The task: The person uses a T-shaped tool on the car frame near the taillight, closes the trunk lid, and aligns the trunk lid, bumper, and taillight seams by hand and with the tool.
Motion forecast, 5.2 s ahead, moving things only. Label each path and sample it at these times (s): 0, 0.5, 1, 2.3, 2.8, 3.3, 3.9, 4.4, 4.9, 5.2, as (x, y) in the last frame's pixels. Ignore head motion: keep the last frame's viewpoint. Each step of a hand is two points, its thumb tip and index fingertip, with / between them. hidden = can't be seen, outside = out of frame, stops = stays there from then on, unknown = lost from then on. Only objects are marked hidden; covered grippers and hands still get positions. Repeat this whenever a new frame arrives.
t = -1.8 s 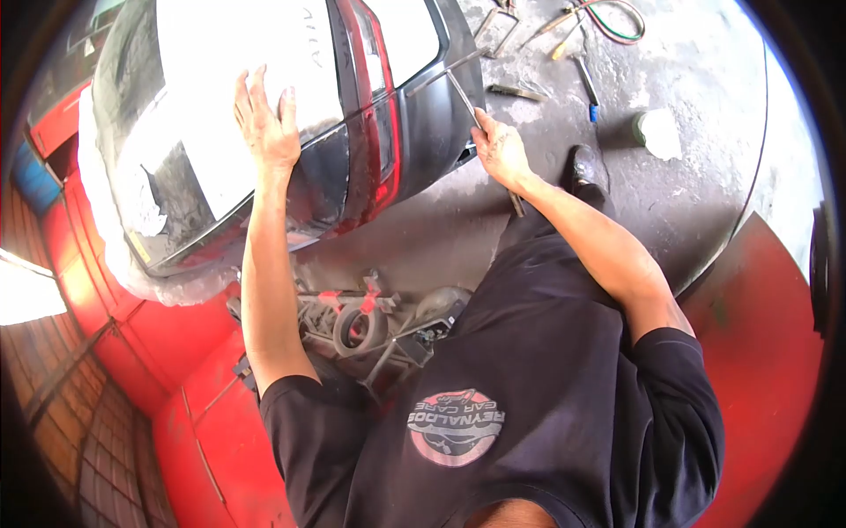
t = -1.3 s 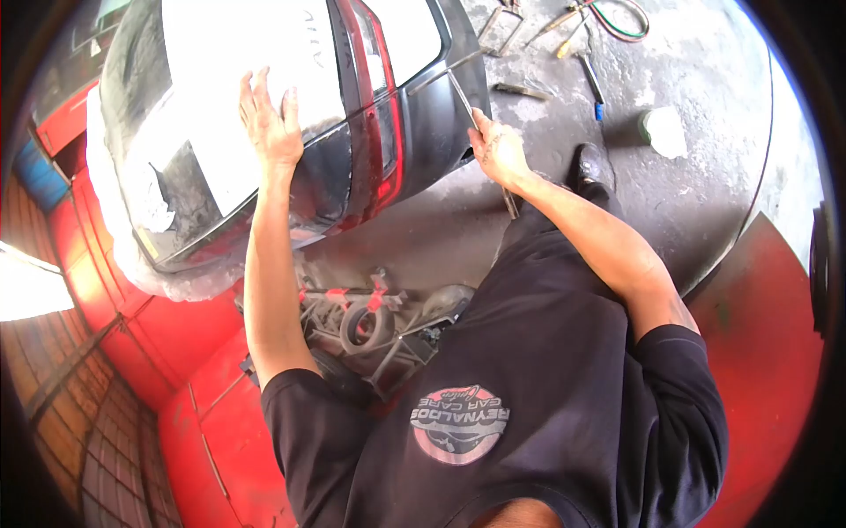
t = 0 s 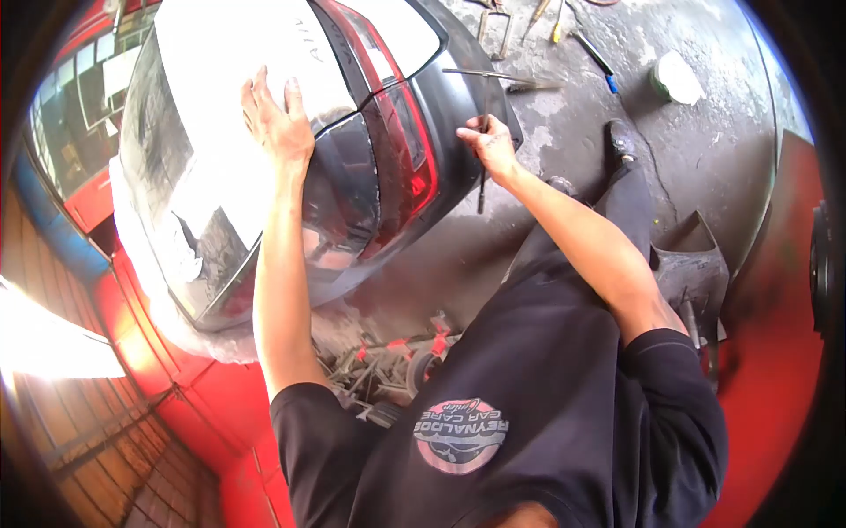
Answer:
metal T-handle wrench: (484, 124) (458, 110) (447, 86) (517, 88) (456, 101) (606, 128) (668, 164) (670, 146) (676, 154) (670, 148)
white car trunk lid: (238, 53) hidden hidden (245, 29) (247, 23) (240, 35) (231, 48) (227, 59) (230, 63) (232, 70)
right hand: (459, 133)/(469, 126) (428, 117)/(451, 109) (415, 86)/(443, 84) (516, 80)/(511, 90) (457, 101)/(456, 108) (597, 125)/(600, 123) (660, 162)/(662, 155) (661, 143)/(664, 147) (667, 151)/(667, 150) (660, 138)/(660, 142)

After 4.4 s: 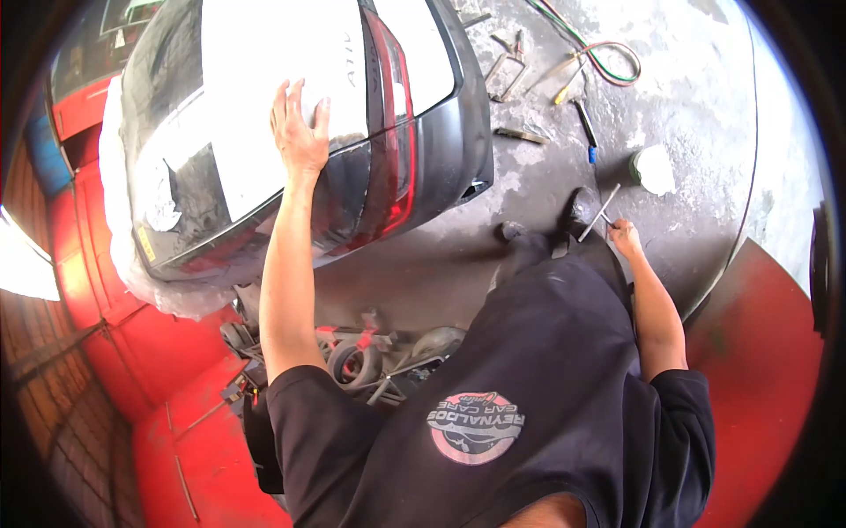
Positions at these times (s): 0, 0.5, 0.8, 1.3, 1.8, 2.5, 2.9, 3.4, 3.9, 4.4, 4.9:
metal T-handle wrench: (619, 231) (622, 238) (617, 233) (625, 235) (628, 234) (640, 221) (670, 181) (706, 116) (695, 24) (710, 68) outside
white car trunk lid: (280, 55) (283, 59) (285, 63) (286, 62) (288, 59) (286, 40) (279, 19) (270, 4) (265, 16) (265, 18) (270, 4)
left hand: (325, 102)/(302, 81) (324, 102)/(302, 82) (324, 103)/(301, 83) (324, 102)/(300, 84) (322, 102)/(299, 85) (316, 103)/(292, 82) (336, 38)/(305, 9) outside outside outside outside
right hand: (611, 227)/(613, 230) (614, 234)/(616, 232) (611, 223)/(611, 225) (620, 237)/(621, 240) (621, 227)/(625, 234) (636, 224)/(637, 224) (668, 186)/(665, 189) (706, 117)/(705, 124) (694, 24)/(692, 28) (714, 72)/(713, 77) outside

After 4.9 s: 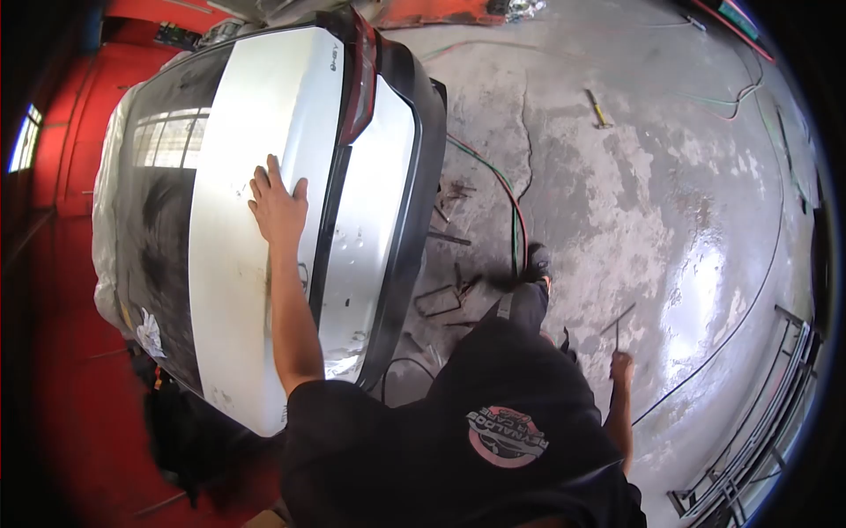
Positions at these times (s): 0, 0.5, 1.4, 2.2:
metal T-handle wrench: (617, 343) (634, 249) (632, 119) (555, 130)
white car trunk lid: (262, 211) (272, 234) stops
left hand: (305, 185)/(271, 158) (378, 129)/(354, 108) (416, 68)/(396, 79) (439, 333)/(435, 330)
right hand: (615, 353)/(611, 361) (631, 252)/(630, 259) (634, 122)/(634, 127) (566, 130)/(568, 134)

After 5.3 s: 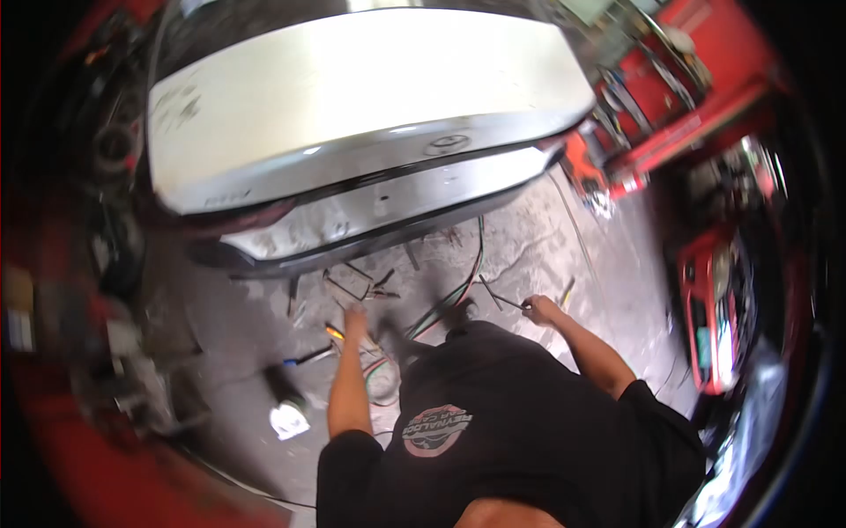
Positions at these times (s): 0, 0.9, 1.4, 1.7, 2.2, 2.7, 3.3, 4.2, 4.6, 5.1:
metal T-handle wrench: (513, 304) (533, 314) (525, 321) (523, 326) (527, 323) (517, 327) (515, 295) (497, 308) stops
white car trunk lid: (377, 106) (377, 106) (392, 77) (392, 70) (384, 66) (382, 54) (381, 23) (376, 21) (380, 36) (383, 53)
left hand: (363, 308)/(357, 304) (477, 177)/(477, 160) (485, 118)/(467, 92) (491, 122)/(469, 91) (485, 136)/(465, 90) (481, 141)/(461, 89) (469, 139)/(450, 89) (468, 140)/(448, 97) (483, 141)/(458, 92) (479, 141)/(458, 90)
right hand: (523, 314)/(523, 308) (547, 316)/(545, 317) (535, 322)/(535, 323) (531, 327)/(529, 331) (533, 326)/(532, 330) (524, 323)/(522, 330) (521, 295)/(518, 294) (502, 324)/(500, 322) (503, 318)/(500, 317) (520, 249)/(516, 246)

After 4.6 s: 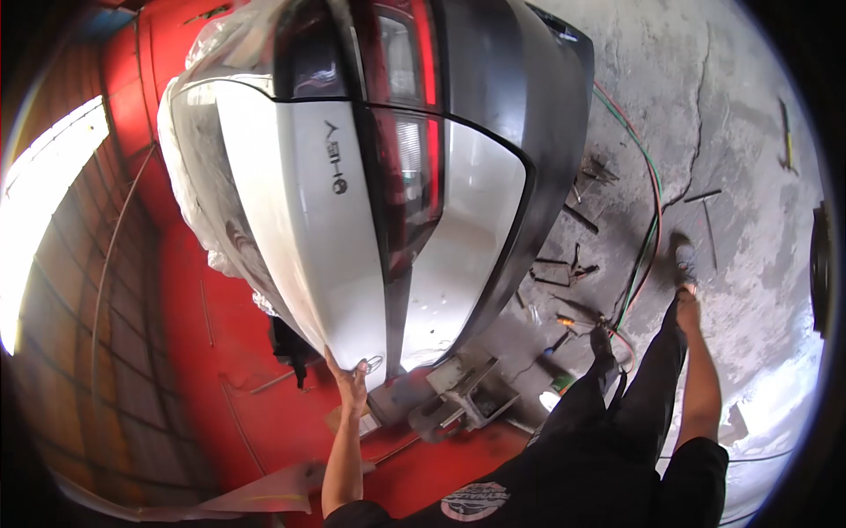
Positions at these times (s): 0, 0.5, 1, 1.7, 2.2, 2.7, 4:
white car trunk lid: (307, 238) (321, 223) (333, 220) (350, 220) (355, 228) (363, 257) (363, 257)
left hand: (365, 363)/(327, 346) (365, 363)/(325, 348) (365, 362)/(324, 349) (364, 361)/(321, 351) (361, 362)/(323, 354) (567, 426)/(563, 407) (569, 445)/(573, 443)
right hand: (681, 298)/(681, 293) (621, 246)/(620, 236) (412, 120)/(407, 75) (612, 269)/(609, 250) (724, 307)/(726, 287) (635, 371)/(621, 354) (467, 378)/(462, 372)

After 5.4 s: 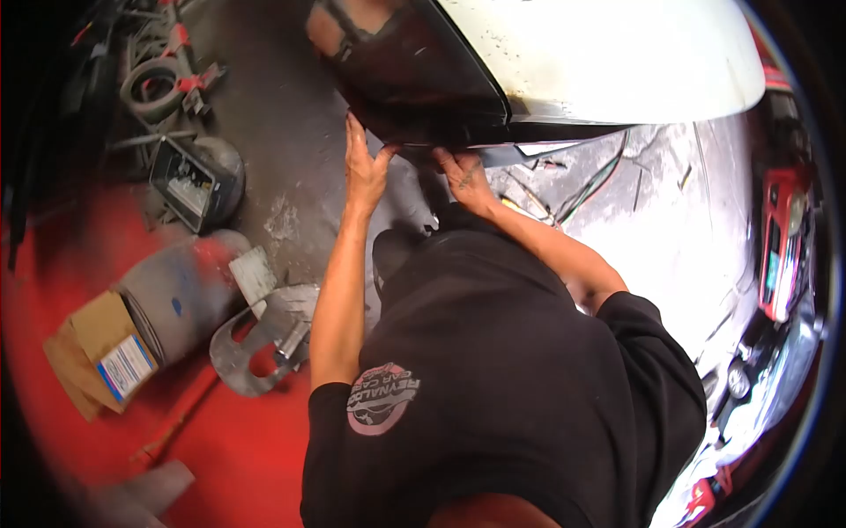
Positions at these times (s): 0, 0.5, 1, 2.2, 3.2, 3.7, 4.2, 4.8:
left hand: (400, 144)/(352, 109) (386, 142)/(351, 105) (324, 79)/(317, 72) (408, 146)/(355, 93) (388, 127)/(343, 83) (402, 138)/(354, 89) stops
right hand: (438, 150)/(438, 159) (437, 147)/(432, 156) (438, 146)/(439, 154) (475, 156)/(491, 143) (486, 165)/(510, 145) (474, 170)/(505, 146) (482, 169)/(512, 145) (456, 157)/(477, 143)

